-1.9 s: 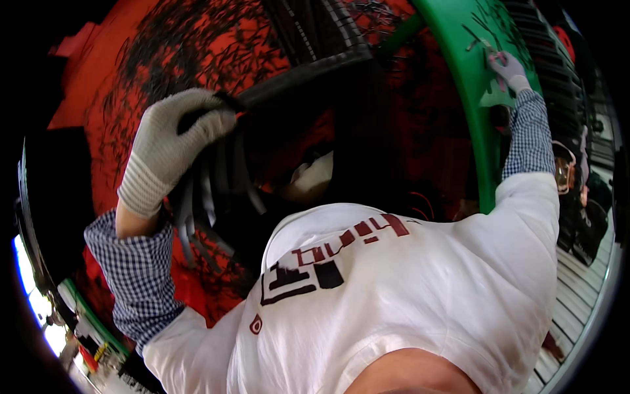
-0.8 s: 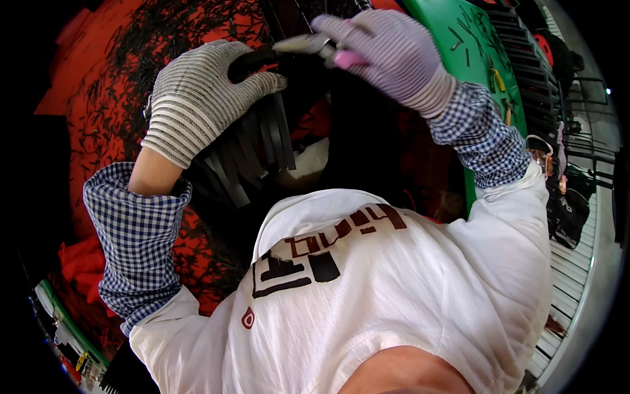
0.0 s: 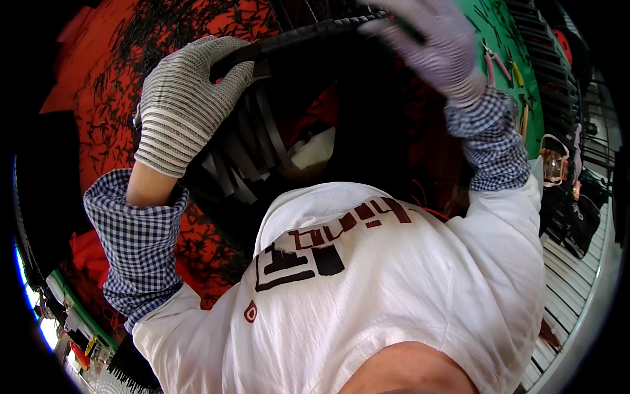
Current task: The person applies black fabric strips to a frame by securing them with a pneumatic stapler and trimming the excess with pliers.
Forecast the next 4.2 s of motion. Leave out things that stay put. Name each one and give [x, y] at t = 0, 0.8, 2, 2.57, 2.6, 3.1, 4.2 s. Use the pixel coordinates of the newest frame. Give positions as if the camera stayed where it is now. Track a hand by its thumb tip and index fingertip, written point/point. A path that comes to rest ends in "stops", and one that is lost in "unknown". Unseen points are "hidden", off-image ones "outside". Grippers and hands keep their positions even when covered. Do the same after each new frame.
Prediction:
black fabric strip: [406, 27] [296, 6] [250, 55] [248, 90] [249, 90] [247, 81] [248, 75]
left hand: [245, 70]/[238, 46] [261, 68]/[239, 42] [237, 70]/[236, 50] [233, 97]/[242, 76] [232, 97]/[240, 76] [239, 94]/[241, 76] [226, 83]/[230, 61]
right hand: [376, 28]/outside [253, 18]/[253, 15] [233, 30]/[237, 25] [271, 126]/[245, 114] [271, 127]/[245, 115] [280, 122]/[262, 116] [260, 100]/[258, 86]

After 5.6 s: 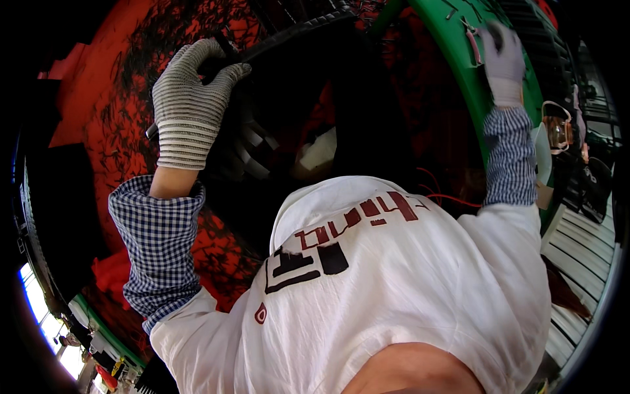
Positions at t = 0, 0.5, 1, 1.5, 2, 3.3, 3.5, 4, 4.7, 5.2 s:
pink-handled pliers: [472, 36] [472, 36] [472, 36] [472, 36] [472, 36] [480, 45] [475, 36] [290, 58] [292, 57] [413, 34]
gray pneumatic stapler: hidden [495, 80] [493, 41] [312, 144] [298, 150] [490, 87] stops
black fabric strip: [226, 46] [227, 48] [221, 50] [229, 38] [225, 44] [221, 100] [217, 96] [217, 96] hidden hidden
left hand: [243, 63]/[224, 55] [238, 57]/[231, 62] [238, 57]/[230, 63] [236, 49]/[231, 52] [238, 53]/[232, 55] [220, 118]/[216, 111] [228, 131]/[216, 117] [230, 108]/[211, 90] [222, 114]/[204, 94] [217, 122]/[205, 98]
right hand: [481, 30]/[492, 21] [494, 97]/[508, 86] [452, 59]/[463, 40] [342, 147]/[318, 110] [334, 142]/[316, 113] [470, 45]/[476, 34] [464, 28]/[473, 20] [313, 73]/[276, 37] [312, 65]/[279, 34] [443, 12]/outside

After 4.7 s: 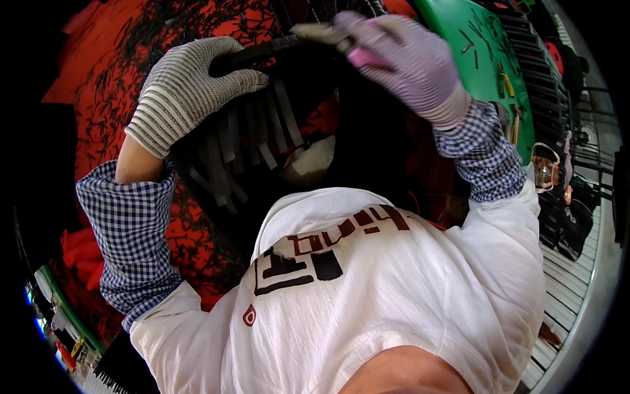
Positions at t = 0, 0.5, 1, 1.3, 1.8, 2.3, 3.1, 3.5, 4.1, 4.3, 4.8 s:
pink-handled pliers: [346, 41] [433, 58] [468, 71] stops
black fabric strip: hidden hidden [296, 78] [277, 66] [264, 33] [269, 33] [255, 78] [235, 101] [228, 92] stops
left hand: [255, 77]/[239, 52] [248, 83]/[240, 55] [252, 80]/[246, 41] [277, 70]/[258, 43] [267, 74]/[247, 46] [261, 64]/[261, 34] [239, 78]/[246, 56] [229, 107]/[239, 85] [226, 91]/[239, 82] [228, 90]/[239, 84] [226, 93]/[232, 89]
right hand: [362, 56]/[348, 15] [466, 45]/[477, 33] [285, 82]/[270, 58] [292, 26]/[285, 26] [251, 3]/[262, 9] [251, 23]/[272, 32] [273, 127]/[258, 114] [248, 128]/[233, 118] [239, 124]/[223, 113] [237, 126]/[221, 115] [247, 115]/[227, 107]

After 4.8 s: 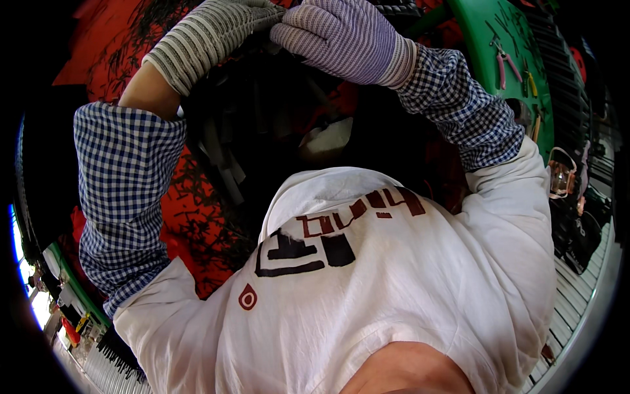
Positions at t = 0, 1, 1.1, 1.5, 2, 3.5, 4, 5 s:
gray pneumatic stapler: [518, 111] [518, 111] [518, 111] [518, 111] [518, 111] [385, 105] [336, 132] [331, 130]
black fabric strip: [276, 20] outside [242, 4] [244, 2] [235, 1] outside outside outside
left hand: [274, 23]/[279, 23] [281, 19]/[269, 8] [273, 22]/[258, 19] [247, 15]/[241, 20] [236, 14]/[234, 17] [274, 6]/[267, 8] [285, 1]/[275, 2] [279, 2]/outside
right hand: [297, 50]/[277, 34] outside outside [337, 32]/[347, 20] [513, 103]/[529, 102] [386, 115]/[397, 54] [373, 133]/[359, 87] [363, 133]/[357, 87]

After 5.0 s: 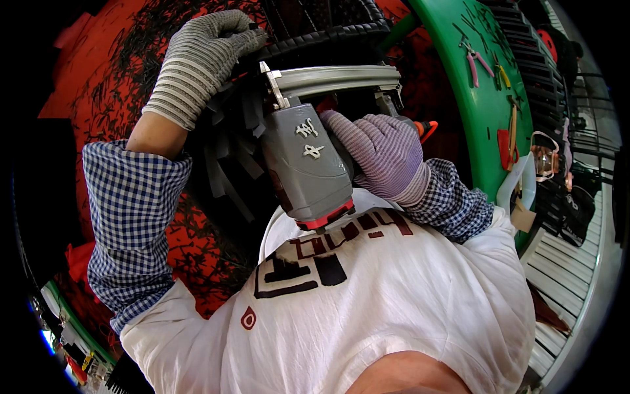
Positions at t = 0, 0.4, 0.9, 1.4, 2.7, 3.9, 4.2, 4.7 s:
pink-handled pliers: [474, 59] [474, 59] [474, 59] [474, 62] [465, 40] [465, 62] stops
gray pneumatic stapler: [310, 153] [369, 135] [493, 107] hidden hidden [489, 106] stops
black fabric strip: [253, 27] [253, 25] [219, 67] [231, 73] hidden hidden hidden hidden
black fabric strip: hidden hidden hidden hidden hidden [270, 37] [251, 47] [247, 44]
left hand: [252, 37]/[247, 35] [259, 32]/[252, 36] [216, 91]/[210, 79] [195, 80]/[192, 74] [243, 78]/[241, 49] [267, 71]/[244, 50] [255, 74]/[240, 53] [245, 66]/[245, 45]
right hand: [341, 151]/[329, 110] [381, 144]/[387, 98] [485, 113]/[502, 114] [468, 64]/[480, 55] [456, 38]/[465, 27] [253, 13]/[263, 10] [239, 35]/[261, 41] [239, 36]/[253, 35]

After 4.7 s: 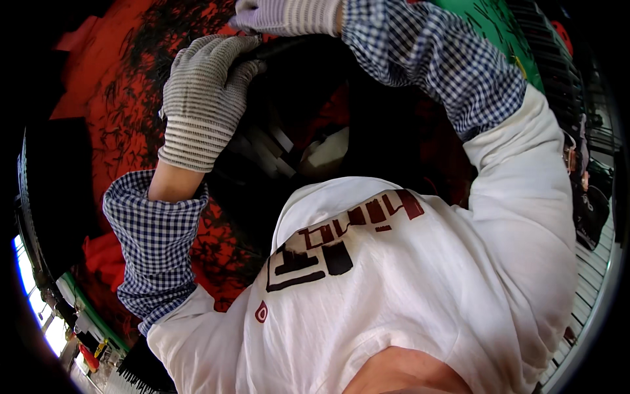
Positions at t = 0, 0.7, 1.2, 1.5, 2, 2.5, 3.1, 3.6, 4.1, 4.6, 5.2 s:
gray pneumatic stapler: [501, 98] [501, 98] [501, 98] [501, 98] [501, 98] [501, 98] [501, 97] [526, 97] [387, 96] [305, 137] [314, 131]
black fabric strip: [251, 34] [257, 75] [246, 71] [244, 73] [240, 65] [235, 55] [234, 53] [228, 46] [236, 34] [249, 26] [247, 25]
left hand: [249, 56]/[248, 35] [256, 85]/[259, 61] [238, 74]/[247, 62] [238, 73]/[250, 51] [230, 65]/[236, 52] [244, 63]/[238, 49] [236, 60]/[238, 40] [232, 53]/[230, 47] [240, 39]/[238, 35] [252, 29]/[245, 25] [242, 28]/[238, 25]
right hand: [243, 26]/[257, 25] [273, 90]/[255, 86] [270, 96]/[246, 95] [275, 101]/[249, 97] [255, 75]/[252, 67] [245, 43]/[251, 36] [501, 109]/[516, 108] [517, 109]/[532, 106] [385, 120]/[400, 67] [335, 146]/[323, 100] [338, 146]/[339, 101]

